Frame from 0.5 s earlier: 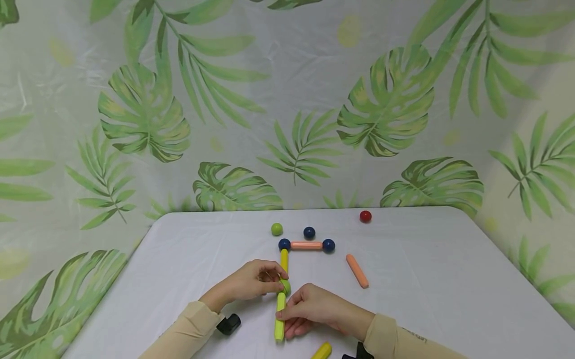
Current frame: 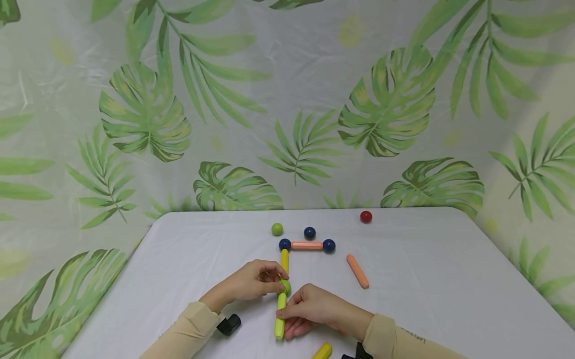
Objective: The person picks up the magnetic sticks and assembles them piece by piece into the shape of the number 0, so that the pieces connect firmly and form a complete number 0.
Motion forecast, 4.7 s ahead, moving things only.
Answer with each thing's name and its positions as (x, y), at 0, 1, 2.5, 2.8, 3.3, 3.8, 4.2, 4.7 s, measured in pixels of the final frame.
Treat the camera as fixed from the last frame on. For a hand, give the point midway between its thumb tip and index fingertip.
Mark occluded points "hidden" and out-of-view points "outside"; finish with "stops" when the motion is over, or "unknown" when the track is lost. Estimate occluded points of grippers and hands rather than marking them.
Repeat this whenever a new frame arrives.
right hand: (282, 315) (283, 317) (315, 251) (320, 233) (315, 226) (312, 226) (312, 232) (315, 234)

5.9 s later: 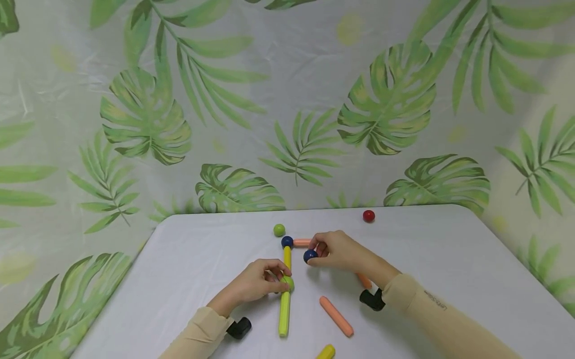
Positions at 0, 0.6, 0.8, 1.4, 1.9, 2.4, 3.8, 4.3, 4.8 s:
dark blue magnetic ball: (310, 257) (299, 297) (294, 314) (285, 344) stops
left hand: (294, 280) (294, 280) (294, 280) (294, 281) (294, 280) (295, 280) (293, 276) (293, 296) (291, 324)
right hand: (313, 257) (300, 298) (297, 314) (288, 346) (287, 348) (288, 347) (308, 337) (325, 331) (333, 320)

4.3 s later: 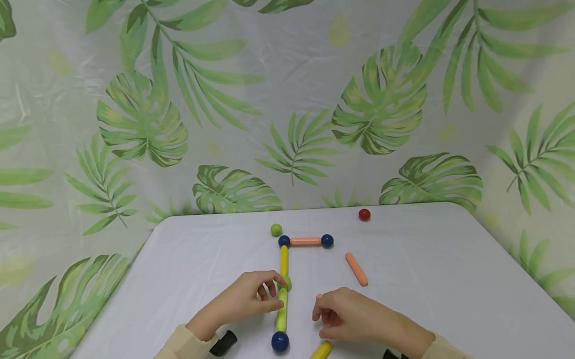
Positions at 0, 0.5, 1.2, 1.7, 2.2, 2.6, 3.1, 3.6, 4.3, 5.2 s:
salmon orange magnetic stick: (320, 297) (320, 297) (340, 312) (357, 318) (365, 318) (362, 310) stops
yellow magnetic stick: (319, 353) (319, 353) (319, 353) (319, 353) (319, 353) (319, 353) (319, 353) (317, 355) (312, 344) (312, 340)
left hand: (289, 294) (287, 321) (291, 337) stops
right hand: (321, 328) (329, 317) (338, 309) (354, 313) (360, 314) (347, 321) (327, 353) (326, 354) (327, 347) (327, 341)

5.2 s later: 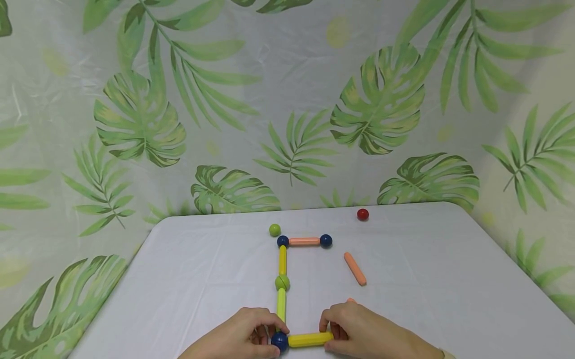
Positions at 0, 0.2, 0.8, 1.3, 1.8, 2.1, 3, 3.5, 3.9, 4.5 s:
red magnetic ball: (363, 213) (363, 213) (363, 213) (363, 213) (362, 213) (363, 218) (361, 232) (356, 259) (354, 286) (345, 320)
right hand: (326, 341) (326, 336) (350, 249) (365, 212) (362, 214) (363, 218) (361, 233) (357, 259) (355, 288) (345, 322)

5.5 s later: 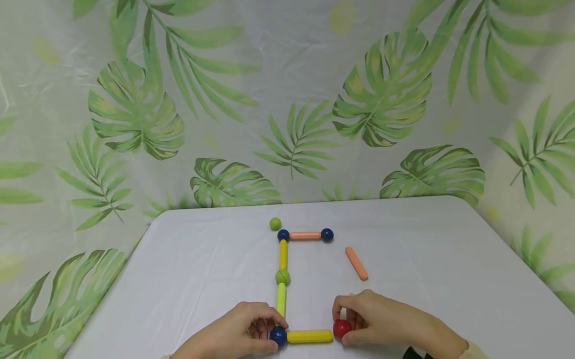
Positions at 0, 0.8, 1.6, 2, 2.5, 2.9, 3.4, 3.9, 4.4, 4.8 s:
salmon orange magnetic stick: (367, 314) (367, 314) (367, 314) (367, 314) (359, 302) (343, 294) (339, 296) (339, 299) stops
left hand: (287, 335) (288, 335) (324, 333) stops
right hand: (341, 330) (345, 323) (366, 309) (368, 313) (360, 300) (346, 291) (341, 294) (340, 297) (340, 299) (341, 307)

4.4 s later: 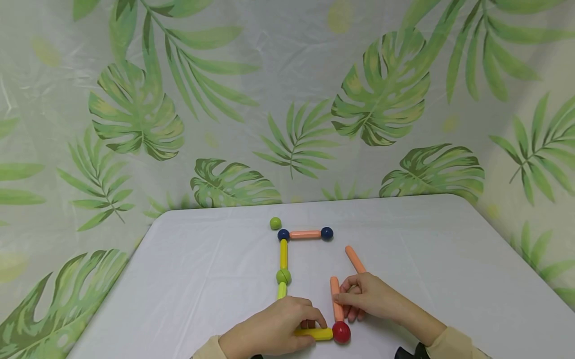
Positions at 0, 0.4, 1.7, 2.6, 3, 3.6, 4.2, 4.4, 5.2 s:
smooth lime green magnetic ball: (275, 223) (275, 223) (275, 223) (275, 223) (278, 220) (277, 221) (283, 220) (292, 224) (322, 255)
left hand: (324, 333) (325, 333) (293, 251) (275, 219) (283, 219) (284, 220) (289, 219) (298, 224) (327, 254)
right hand: (339, 298) (340, 305) (342, 313) stops

